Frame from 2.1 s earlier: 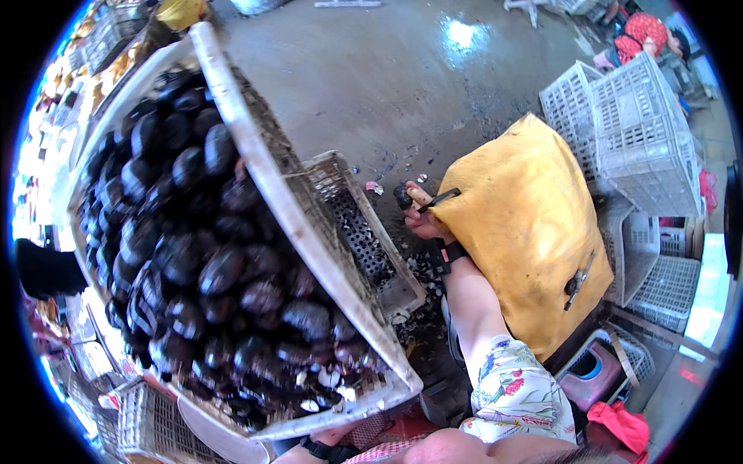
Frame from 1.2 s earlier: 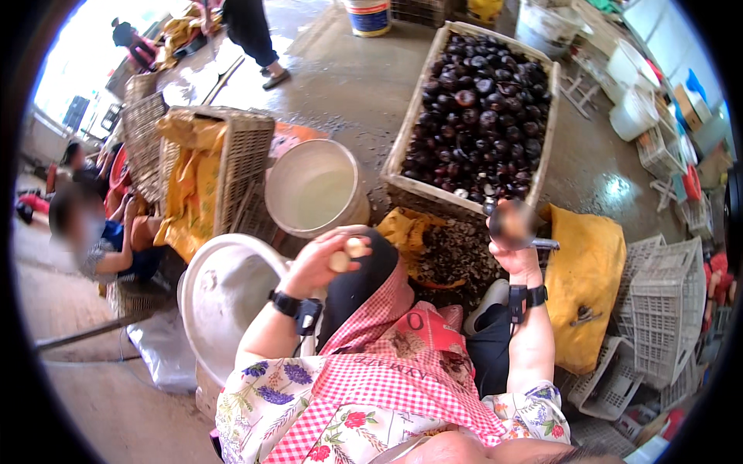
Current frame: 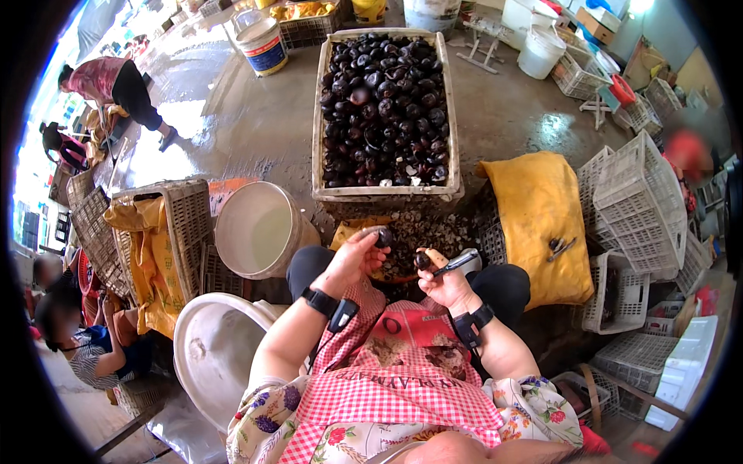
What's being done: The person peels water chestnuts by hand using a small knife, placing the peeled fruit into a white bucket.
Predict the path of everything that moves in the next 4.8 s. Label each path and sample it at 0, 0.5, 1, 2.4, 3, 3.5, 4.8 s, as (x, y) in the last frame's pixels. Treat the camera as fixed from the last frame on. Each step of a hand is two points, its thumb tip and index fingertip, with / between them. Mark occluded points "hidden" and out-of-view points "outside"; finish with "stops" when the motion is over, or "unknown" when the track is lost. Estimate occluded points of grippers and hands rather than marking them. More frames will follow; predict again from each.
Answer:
small metal peeling knife: (455, 263) (439, 266) (413, 275) (418, 274) (402, 268) (398, 274) (403, 270)
water chestnut: (384, 238) (410, 270) (396, 267) (393, 279) (386, 273) (381, 271) (389, 276)
left hand: (374, 232)/(383, 232) (407, 278)/(416, 258) (396, 271)/(397, 257) (399, 289)/(398, 274) (393, 283)/(390, 264) (388, 282)/(384, 263) (398, 286)/(395, 269)
right hand: (433, 251)/(421, 251) (420, 267)/(415, 265) (423, 264)/(417, 269) (421, 265)/(430, 263) (408, 270)/(409, 272) (406, 279)/(412, 278) (411, 266)/(415, 268)

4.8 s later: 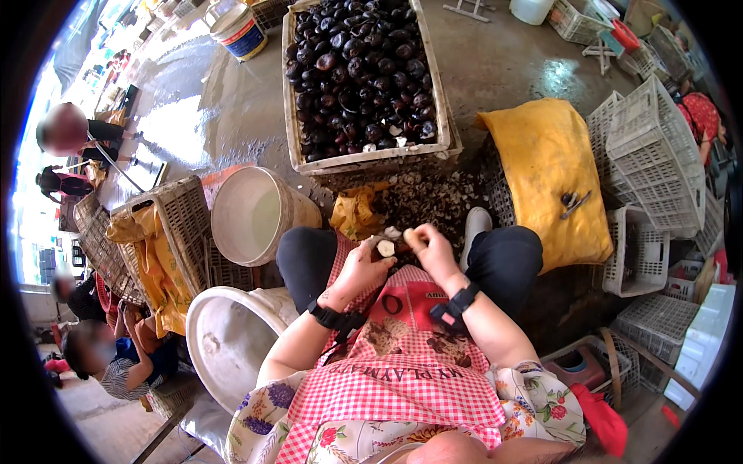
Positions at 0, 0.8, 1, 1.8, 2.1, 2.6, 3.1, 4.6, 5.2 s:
small metal peeling knife: (401, 240) (401, 244) (394, 243) (405, 238) (398, 236) (421, 238) (425, 237) (420, 237) hidden
water chestnut: (384, 248) (393, 244) (389, 248) (387, 248) (387, 248) (384, 247) (382, 245) (390, 256) (401, 249)
left hand: (395, 258)/(390, 240) (397, 253)/(404, 247) (398, 253)/(402, 241) (396, 259)/(395, 244) (397, 259)/(394, 244) (390, 258)/(390, 242) (383, 247)/(385, 229) (389, 254)/(395, 244) (401, 251)/(404, 241)
right hand: (408, 235)/(414, 236) (407, 238)/(400, 251) (402, 236)/(397, 246) (408, 239)/(418, 235) (409, 235)/(419, 229) (422, 227)/(428, 223) (420, 230)/(427, 228) stops

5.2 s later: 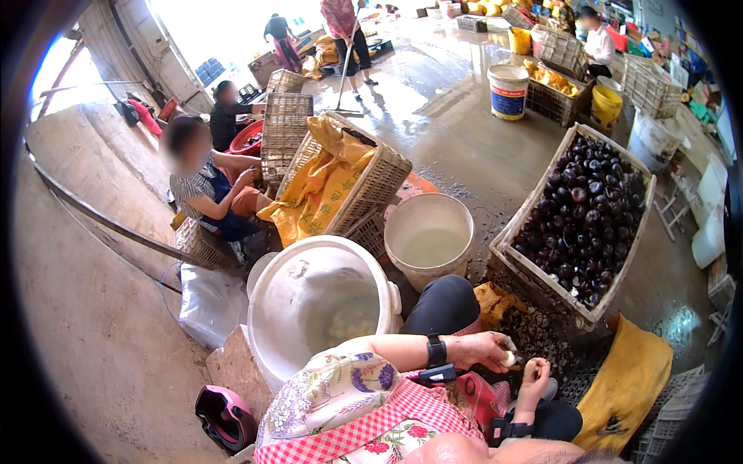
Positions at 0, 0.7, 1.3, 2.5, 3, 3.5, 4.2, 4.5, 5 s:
small metal peeling knife: hidden hidden (514, 361) (504, 347) (526, 362) (518, 353) (520, 359) (515, 357) (521, 360)

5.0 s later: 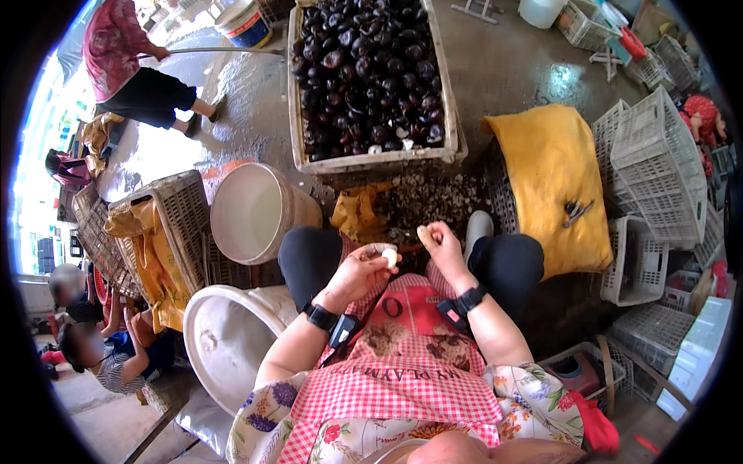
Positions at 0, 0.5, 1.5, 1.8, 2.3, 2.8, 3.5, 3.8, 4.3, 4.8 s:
small metal peeling knife: (419, 244) (429, 243) (433, 244) (387, 254) (417, 245) (398, 242) (399, 254) (409, 254) (405, 258) (414, 252)
water chestnut: (389, 256) (366, 194) hidden hidden hidden hidden hidden hidden hidden hidden
water chestnut: hidden hidden (368, 223) (384, 249) (390, 253) (384, 254) (394, 256) (400, 253) (397, 258) (389, 247)
left hand: (384, 255)/(392, 247) (372, 198)/(376, 194) (377, 232)/(376, 208) (395, 260)/(390, 241) (396, 265)/(391, 245) (392, 267)/(386, 248) (391, 247)/(401, 263) (405, 268)/(405, 245) (404, 271)/(405, 243) (398, 259)/(392, 237)
right hand: (415, 236)/(421, 235) (422, 230)/(426, 239) (428, 231)/(428, 241) (403, 248)/(412, 243) (416, 233)/(427, 232) (402, 243)/(414, 235) (401, 243)/(393, 246) (413, 243)/(401, 254) (405, 245)/(396, 249) (419, 237)/(414, 242)

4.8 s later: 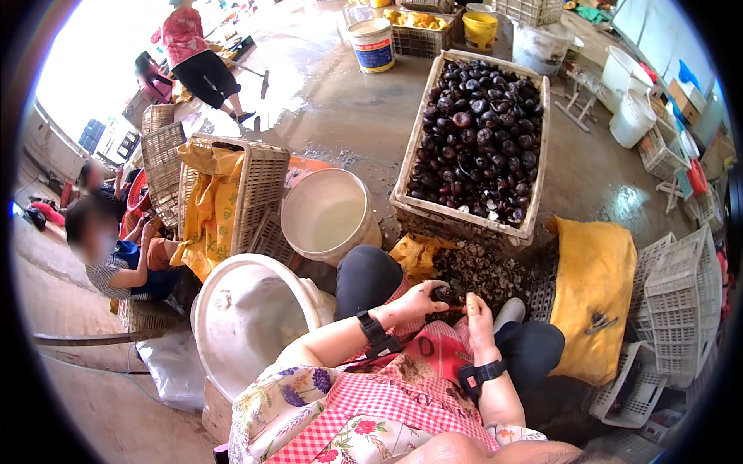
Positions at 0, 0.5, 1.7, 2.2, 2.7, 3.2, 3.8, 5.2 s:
small metal peeling knife: (460, 307) (443, 301) (461, 288) (460, 285) (458, 292) (456, 296) (457, 292) (444, 302)
right hand: (470, 296)/(463, 299) (452, 300)/(462, 295) (462, 291)/(473, 289) (461, 295)/(470, 294) (465, 290)/(467, 292) (464, 298)/(472, 295) (468, 297)/(478, 295) (455, 304)/(468, 293)

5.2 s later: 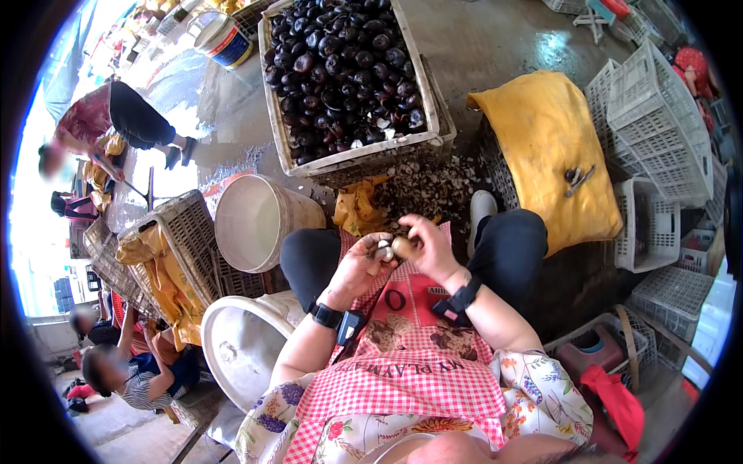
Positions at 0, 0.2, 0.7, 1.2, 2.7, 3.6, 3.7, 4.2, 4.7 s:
small metal peeling knife: (388, 247) (398, 235) (417, 233) (399, 228) (381, 246) (396, 242) (425, 232) (389, 251) (402, 230)
left hand: (380, 247)/(385, 235) (386, 250)/(390, 239) (395, 253)/(396, 242) (395, 256)/(394, 246) (385, 248)/(389, 238) (395, 253)/(398, 239) (391, 250)/(394, 234) (385, 247)/(387, 236) (382, 247)/(389, 236)
right hand: (398, 243)/(408, 224) (406, 235)/(413, 224) (412, 226)/(426, 217) (407, 230)/(418, 222) (400, 238)/(409, 224) (406, 236)/(415, 222) (417, 220)/(426, 213) (403, 242)/(414, 227) (410, 231)/(422, 220)

